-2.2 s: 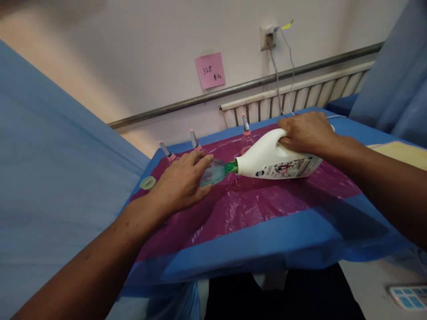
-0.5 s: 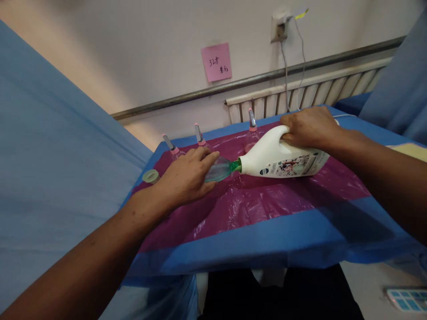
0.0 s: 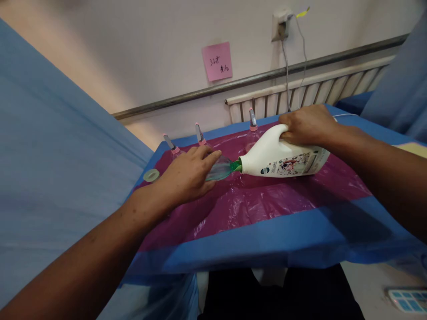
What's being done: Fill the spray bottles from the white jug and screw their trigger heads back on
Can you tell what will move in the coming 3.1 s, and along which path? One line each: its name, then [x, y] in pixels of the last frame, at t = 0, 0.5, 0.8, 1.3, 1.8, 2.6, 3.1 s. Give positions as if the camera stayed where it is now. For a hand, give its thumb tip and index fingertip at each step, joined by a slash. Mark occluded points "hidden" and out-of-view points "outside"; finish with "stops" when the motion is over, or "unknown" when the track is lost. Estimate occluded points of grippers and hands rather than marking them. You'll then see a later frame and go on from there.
clear green spray bottle: [216, 170] [216, 168] [218, 167] [219, 166] [221, 165] [227, 163] [232, 160]
left hand: [211, 180]/[221, 156] [212, 178]/[224, 156] [210, 177]/[223, 154] [208, 174]/[225, 154] [211, 172]/[226, 153] [212, 160]/[231, 152] [220, 152]/[237, 151]

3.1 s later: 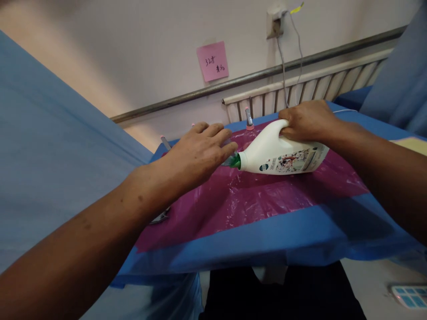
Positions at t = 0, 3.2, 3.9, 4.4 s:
white detergent jug: [284, 154] [306, 142] stops
clear green spray bottle: [228, 161] [240, 174] stops
grey and green trigger head: [161, 216] [173, 130] [224, 138] [231, 151]
left hand: [215, 153]/[232, 151] [247, 185]/[235, 165] stops
right hand: [279, 130]/[282, 126] [179, 160]/[170, 146] [220, 153]/[227, 147] [232, 163]/[232, 160]

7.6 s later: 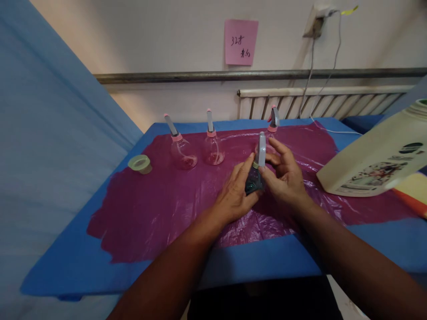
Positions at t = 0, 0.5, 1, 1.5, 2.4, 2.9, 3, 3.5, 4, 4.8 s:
clear green spray bottle: [254, 180] [254, 181] [254, 180] [252, 170] [239, 148] stops
grey and green trigger head: hidden [262, 151] [262, 151] [261, 134] [244, 122] stops
clear pink spray bottle: [270, 141] [270, 141] [270, 141] [270, 141] [270, 141] [265, 150] [268, 152] [254, 181] [253, 182] [253, 187]
grey and pink trigger head: [274, 117] [274, 117] [274, 117] [274, 117] [274, 117] [276, 119] [282, 123] [264, 150] [260, 154] [255, 156]
left hand: [260, 192]/[254, 153] [260, 192]/[255, 152] [261, 192]/[251, 152] [256, 181]/[245, 159] [256, 186]/[258, 188] [253, 185]/[254, 188] [254, 184]/[255, 185] [265, 189]/[252, 161] [263, 189]/[256, 169] [245, 165]/[256, 165]

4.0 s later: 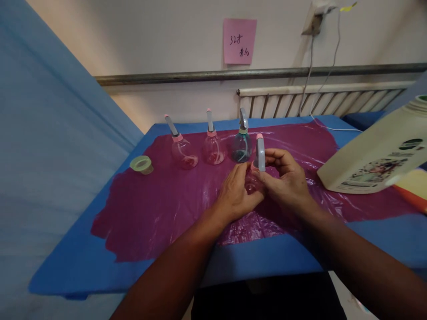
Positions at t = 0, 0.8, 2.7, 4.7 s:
grey and pink trigger head: [260, 153] [255, 155] [253, 154] [148, 220]
left hand: [263, 187]/[256, 168] [246, 164]/[257, 164] [244, 153]/[259, 168] [268, 197]/[256, 162]
right hand: [252, 172]/[261, 154] [254, 171]/[262, 154] [253, 175]/[261, 146] [172, 213]/[161, 218]

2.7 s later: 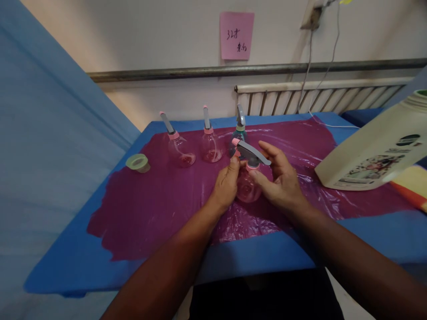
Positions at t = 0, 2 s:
clear pink spray bottle: [248, 184] [258, 178]
grey and pink trigger head: [249, 152] [145, 217]
left hand: [240, 151]/[255, 166] [265, 195]/[253, 160]
right hand: [249, 173]/[258, 143] [167, 212]/[156, 217]

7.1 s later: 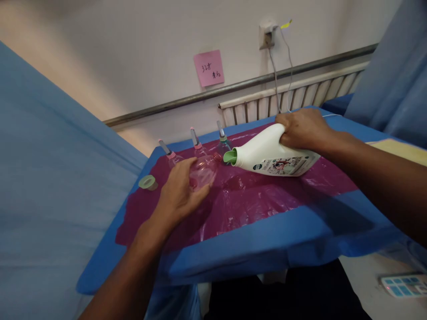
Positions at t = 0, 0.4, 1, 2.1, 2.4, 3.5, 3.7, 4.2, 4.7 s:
left hand: [207, 184]/[199, 160] [204, 188]/[199, 165] [205, 190]/[205, 166] [202, 184]/[207, 163] stops
right hand: [277, 136]/[277, 133] [273, 141]/[274, 137] [272, 141]/[273, 137] [270, 140]/[269, 136] [269, 140]/[268, 135] stops

